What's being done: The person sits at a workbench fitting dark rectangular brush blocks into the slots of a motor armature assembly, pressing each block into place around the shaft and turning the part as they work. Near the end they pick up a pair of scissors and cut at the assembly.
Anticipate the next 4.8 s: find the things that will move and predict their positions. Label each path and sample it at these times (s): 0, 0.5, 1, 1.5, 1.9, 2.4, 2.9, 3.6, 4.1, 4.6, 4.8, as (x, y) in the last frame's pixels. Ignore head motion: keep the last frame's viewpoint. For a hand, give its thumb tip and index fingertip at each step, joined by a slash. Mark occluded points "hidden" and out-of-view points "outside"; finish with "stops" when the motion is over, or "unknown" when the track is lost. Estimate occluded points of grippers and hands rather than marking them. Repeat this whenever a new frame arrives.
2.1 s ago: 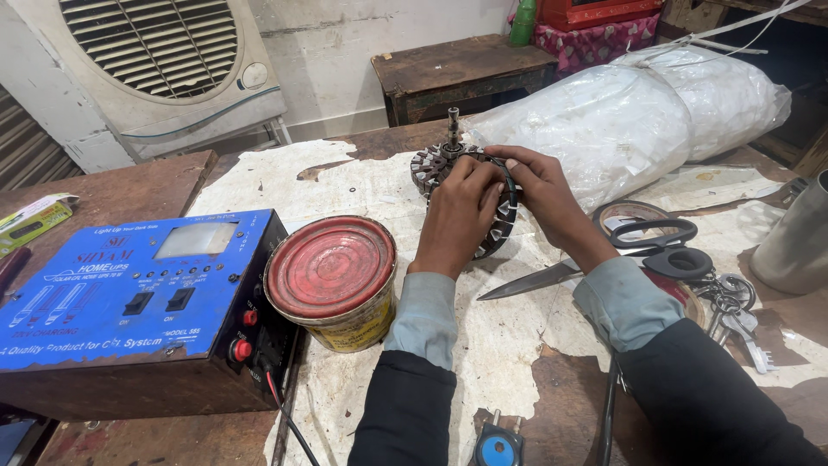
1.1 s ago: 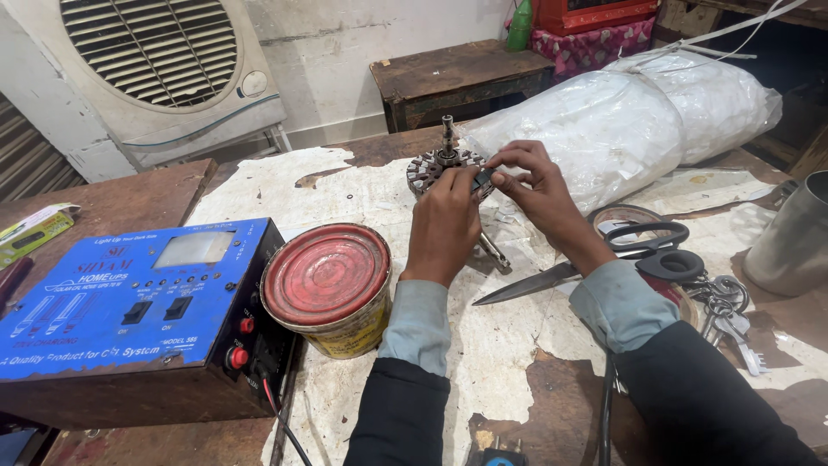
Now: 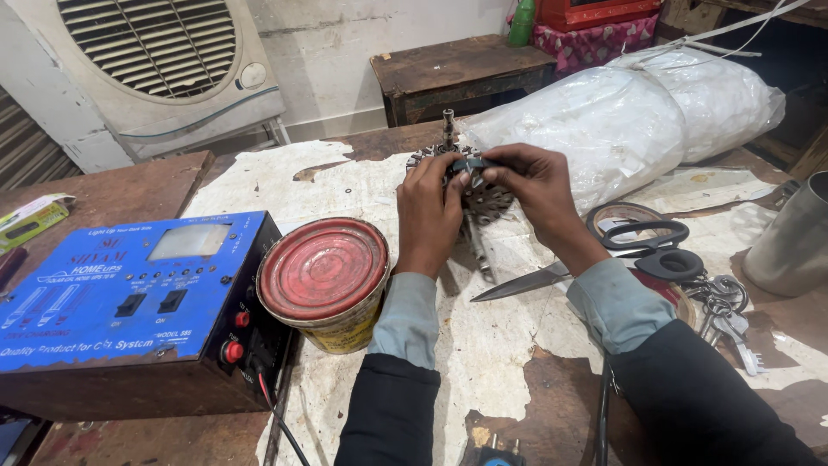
slotted motor armature with dark rim and steel shaft: (471, 197) (485, 224) (484, 223) (494, 222) (494, 221) (480, 197) (469, 190) (453, 192) (442, 193) (462, 188) (469, 188)
large scissors with black handles: (589, 261) (589, 261) (589, 261) (589, 261) (589, 261) (589, 261) (589, 261) (594, 240) (594, 208) (580, 194) (588, 200)
left hand: (462, 175)/(459, 162) (473, 179)/(460, 173) (475, 177)/(462, 170) (481, 174)/(470, 170) (482, 177)/(470, 170) (473, 174)/(468, 156) (450, 167)/(446, 152) (431, 166)/(420, 152) (420, 163)/(410, 155) (455, 166)/(447, 158) (463, 167)/(456, 159)
right hand: (482, 171)/(480, 153) (487, 166)/(487, 159) (491, 166)/(494, 162) (501, 162)/(507, 163) (506, 163)/(510, 164) (499, 164)/(499, 157) (498, 220)/(510, 169) (527, 249)/(516, 231) (532, 205)/(521, 196) (507, 173)/(510, 179) (500, 174)/(513, 184)

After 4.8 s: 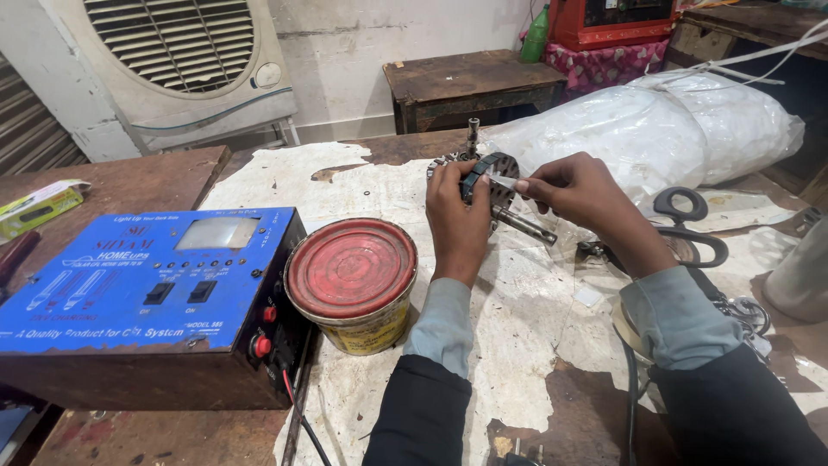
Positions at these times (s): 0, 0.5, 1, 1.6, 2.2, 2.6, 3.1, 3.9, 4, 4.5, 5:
slotted motor armature with dark rim and steel shaft: (486, 198) (465, 202) (463, 203) (485, 208) (479, 205) (481, 203) (486, 206) (479, 200) stops
large scissors with black handles: (608, 216) (581, 218) (580, 224) (610, 234) (600, 232) (603, 229) (609, 237) (612, 219) (612, 225) (612, 231) (613, 233)
left hand: (483, 178)/(475, 169) (461, 183)/(455, 174) (463, 182)/(449, 175) (494, 189)/(482, 180) (481, 185)/(473, 166) (484, 183)/(473, 169) (494, 183)/(478, 171) (480, 176)/(468, 169) stops
right hand: (518, 186)/(529, 197) (495, 187)/(504, 195) (488, 186)/(501, 205) (513, 190)/(526, 215) (504, 212)/(502, 182) (513, 186)/(515, 182) (510, 184)/(509, 180) (520, 198)/(498, 164) (518, 201)/(500, 166) (523, 211)/(510, 172) (512, 208)/(502, 165)

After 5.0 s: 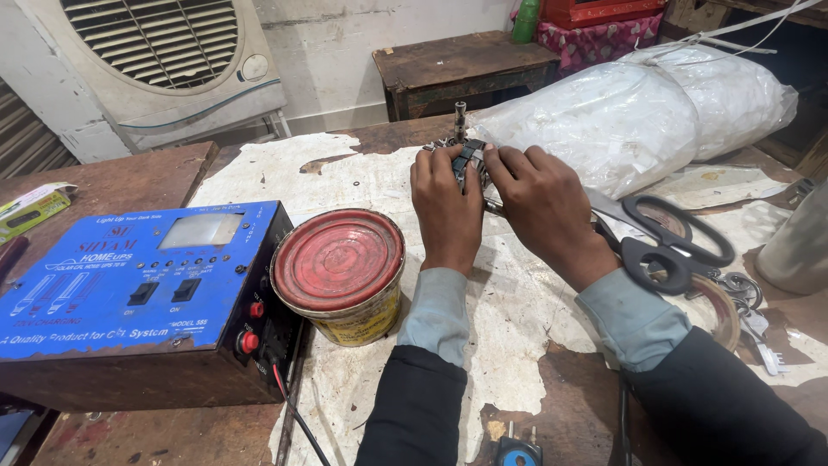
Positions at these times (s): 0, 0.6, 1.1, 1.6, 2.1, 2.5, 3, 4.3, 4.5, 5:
slotted motor armature with dark rim and steel shaft: (471, 186) (475, 185) (451, 191) (479, 189) (482, 194) (481, 192) (485, 200) (485, 204) (481, 205) (485, 212)
large scissors with black handles: (604, 212) (604, 214) (598, 215) (607, 255) (607, 255) (607, 255) (607, 255) (645, 193) (641, 183) (598, 135)
left hand: (474, 166)/(459, 154) (480, 168)/(466, 154) (442, 164)/(430, 158) (482, 167)/(466, 154) (483, 172)/(471, 159) (483, 174)/(471, 162) (497, 184)/(477, 175) (495, 188)/(471, 182) (500, 188)/(474, 176) (515, 193)/(507, 164)
right hand: (503, 191)/(491, 148) (507, 177)/(500, 162) (504, 171)/(501, 165) (488, 183)/(487, 129) (489, 186)/(479, 152) (488, 181)/(480, 150) (495, 190)/(499, 156) (604, 186)/(604, 180) (594, 178)/(590, 178) (577, 105)/(583, 89)

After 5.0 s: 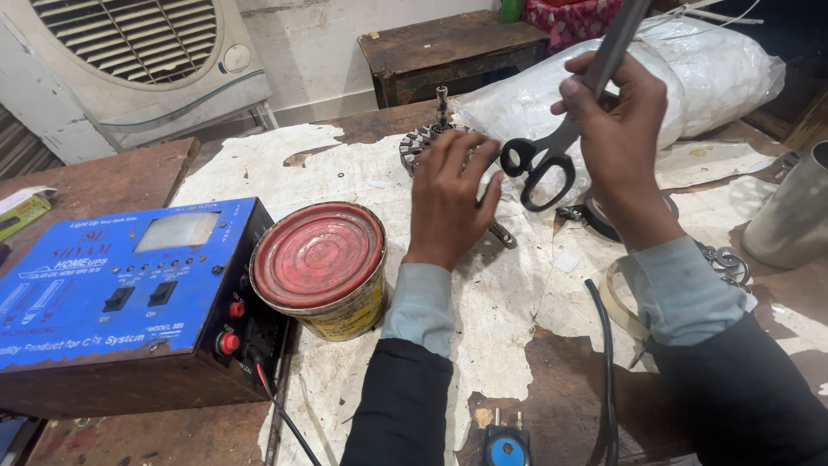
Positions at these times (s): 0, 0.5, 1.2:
large scissors with black handles: (580, 114) (572, 129) (539, 116)
left hand: (502, 177)/(492, 148) (531, 187)/(507, 167) (516, 171)/(502, 180)
right hand: (560, 83)/(565, 66) (587, 66)/(571, 60) (526, 187)/(523, 111)

